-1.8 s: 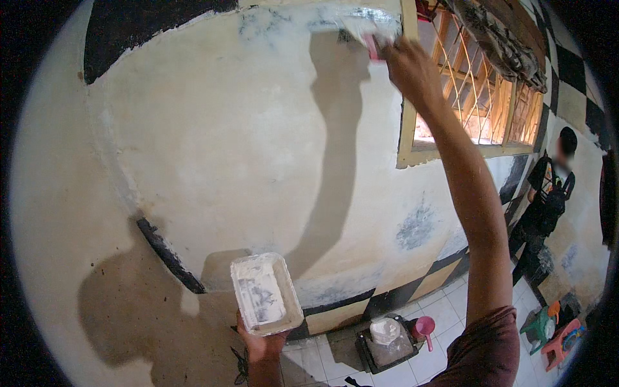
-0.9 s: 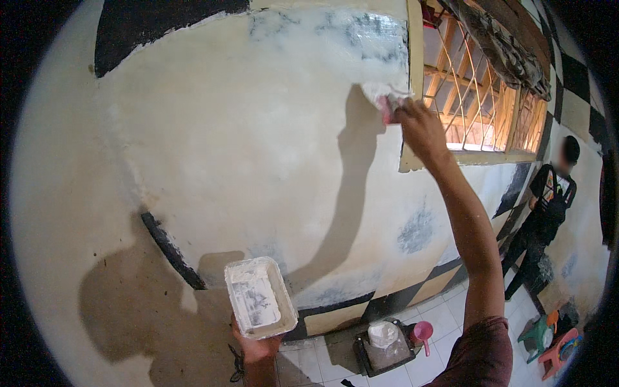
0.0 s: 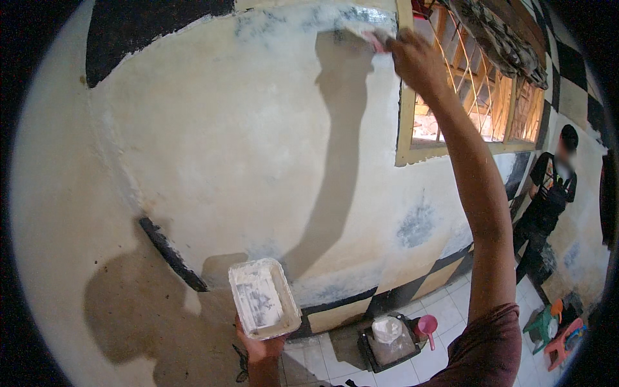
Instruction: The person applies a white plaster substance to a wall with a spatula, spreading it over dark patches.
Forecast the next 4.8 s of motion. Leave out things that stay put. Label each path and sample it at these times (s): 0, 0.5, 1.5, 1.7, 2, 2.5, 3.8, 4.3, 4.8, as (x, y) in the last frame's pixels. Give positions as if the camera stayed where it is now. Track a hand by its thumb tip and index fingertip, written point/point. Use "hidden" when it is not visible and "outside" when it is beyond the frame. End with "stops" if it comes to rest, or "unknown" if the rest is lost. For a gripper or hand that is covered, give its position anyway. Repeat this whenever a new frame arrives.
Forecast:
red plastic spatula: (371, 39) (369, 32) (374, 49) (374, 19) (389, 54) (396, 90) (378, 95) (367, 41) (233, 40)
right hand: (398, 49)/(390, 44) (399, 49)/(385, 39) (401, 61)/(391, 58) (403, 30)/(389, 23) (414, 73)/(395, 57) (402, 106)/(399, 101) (402, 105)/(395, 98) (355, 63)/(363, 57) (253, 57)/(248, 51)

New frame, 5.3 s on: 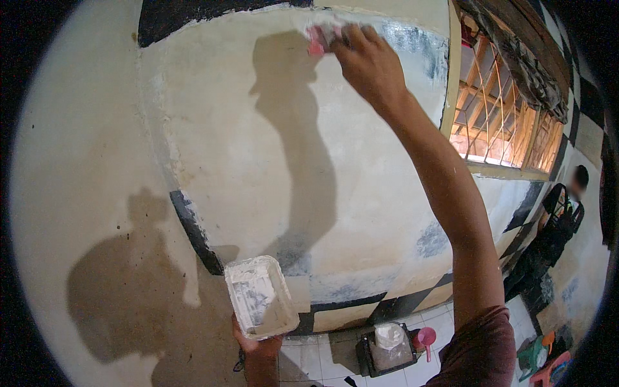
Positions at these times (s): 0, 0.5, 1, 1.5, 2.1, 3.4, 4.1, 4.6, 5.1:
red plastic spatula: (323, 36) (392, 38) (186, 103) (335, 139) (350, 78) (409, 41) (399, 125) (422, 98) (382, 198)
left hand: (234, 311)/(250, 290) (235, 309)/(252, 291) (251, 316)/(251, 295) (234, 306)/(254, 289) (233, 310)/(252, 293) (230, 307)/(254, 293) (235, 314)/(251, 293) (233, 308)/(256, 293) (233, 307)/(256, 292)
right hand: (345, 57)/(336, 49) (388, 58)/(385, 48) (185, 125)/(191, 118) (349, 161)/(337, 146) (361, 100)/(349, 86) (424, 54)/(412, 38) (397, 168)/(395, 151) (428, 115)/(421, 94) (384, 211)/(377, 194)

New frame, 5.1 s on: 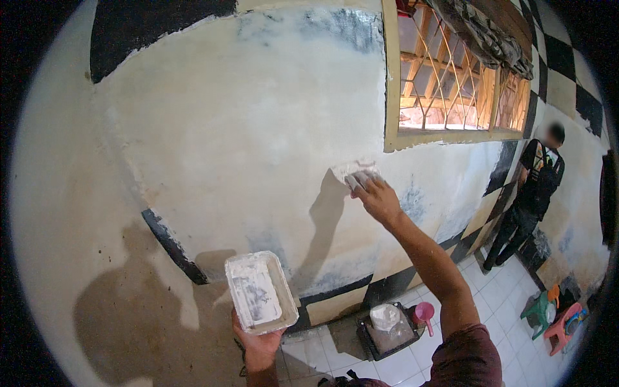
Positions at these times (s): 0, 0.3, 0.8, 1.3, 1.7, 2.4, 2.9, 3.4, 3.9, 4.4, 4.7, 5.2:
red plastic spatula: (355, 175) (349, 133) (323, 86) (328, 144) (321, 96) (279, 44) (366, 125) (257, 73) (335, 198) (340, 71) (341, 178) (272, 92)
right hand: (359, 188)/(350, 172) (352, 163)/(344, 144) (332, 105)/(316, 91) (326, 163)/(317, 150) (331, 140)/(317, 121) (287, 56)/(279, 54) (359, 136)/(359, 129) (271, 87)/(267, 81) (340, 209)/(333, 197) (342, 86)/(344, 80) (347, 184)/(340, 173) (275, 107)/(274, 98)

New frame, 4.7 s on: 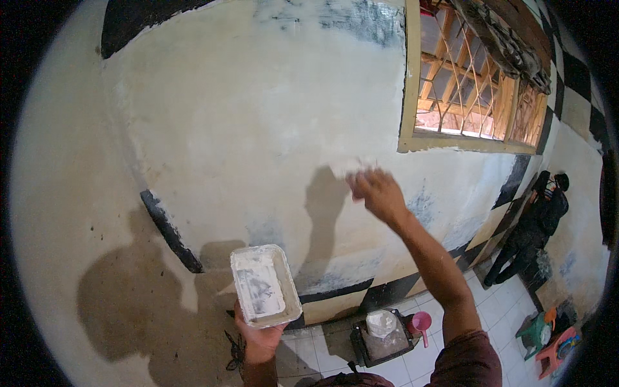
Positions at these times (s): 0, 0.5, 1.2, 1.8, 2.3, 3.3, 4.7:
red plastic spatula: (358, 174) (294, 79) (352, 152) (355, 51) (348, 164) (358, 124) (334, 96)
right hand: (362, 181)/(357, 169) (296, 95)/(296, 85) (346, 175)/(347, 162) (361, 66)/(354, 55) (343, 186)/(346, 174) (362, 143)/(356, 139) (344, 103)/(344, 94)

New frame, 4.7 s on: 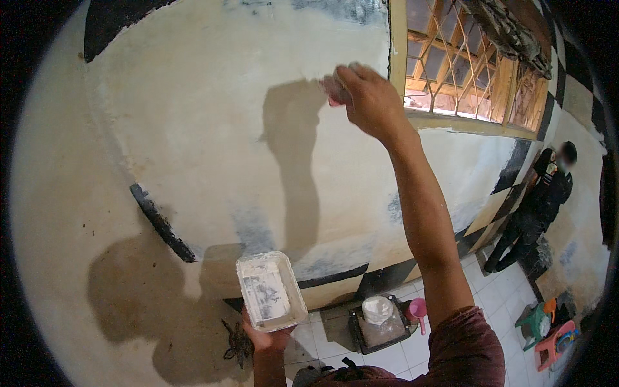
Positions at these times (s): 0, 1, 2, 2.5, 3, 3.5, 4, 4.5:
rectangular plastic plaster tub: (271, 291) (273, 290) (272, 287) (244, 279) (224, 274) (234, 273) (217, 286) (222, 285)
red plastic spatula: (331, 88) (347, 112) (329, 208) (312, 164) (303, 144) (326, 140) (285, 77) (292, 171)
left hand: (244, 304)/(263, 287) (246, 300)/(264, 285) (245, 295)/(268, 282) (217, 284)/(242, 271) (200, 280)/(224, 268) (207, 282)/(230, 267) (196, 295)/(211, 279) (200, 293)/(216, 278)
right hand: (342, 95)/(342, 86) (344, 139)/(345, 130) (323, 229)/(322, 216) (322, 177)/(326, 172) (312, 147)/(322, 151) (334, 146)/(347, 146) (309, 91)/(304, 86) (296, 193)/(290, 180)

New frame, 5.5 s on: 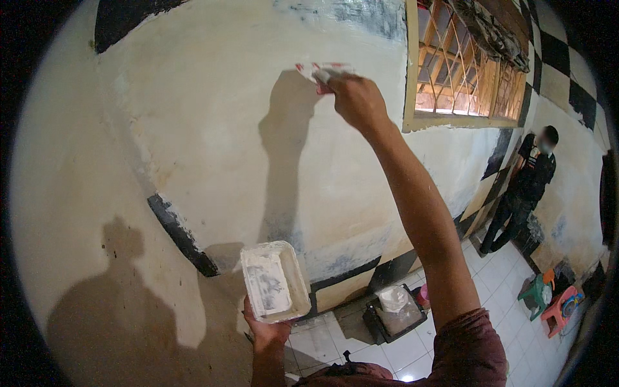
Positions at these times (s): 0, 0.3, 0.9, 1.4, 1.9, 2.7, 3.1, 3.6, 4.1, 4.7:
rectangular plastic plaster tub: (275, 282) (278, 282) (275, 281) (279, 280) (292, 274) (327, 267) (334, 275) (346, 278) (360, 270) (338, 263)
red plastic spatula: (325, 74) (320, 182) (352, 184) (340, 83) (362, 146) (360, 117) (372, 250) (392, 249) (416, 247) (374, 263)
left hand: (250, 292)/(269, 276) (253, 293)/(273, 276) (250, 294)/(271, 276) (255, 292)/(274, 275) (267, 286)/(288, 268) (306, 280)/(319, 264) (314, 286)/(331, 269) (322, 287)/(339, 271) (335, 280)/(353, 266) (312, 271)/(329, 258)
right hand: (340, 95)/(327, 93) (326, 198)/(320, 198) (351, 201)/(342, 188) (347, 110)/(335, 101) (362, 169)/(355, 153) (359, 140)/(350, 129) (377, 262)/(368, 248) (436, 343)/(433, 339) (429, 251)/(424, 247) (382, 256)/(377, 259)

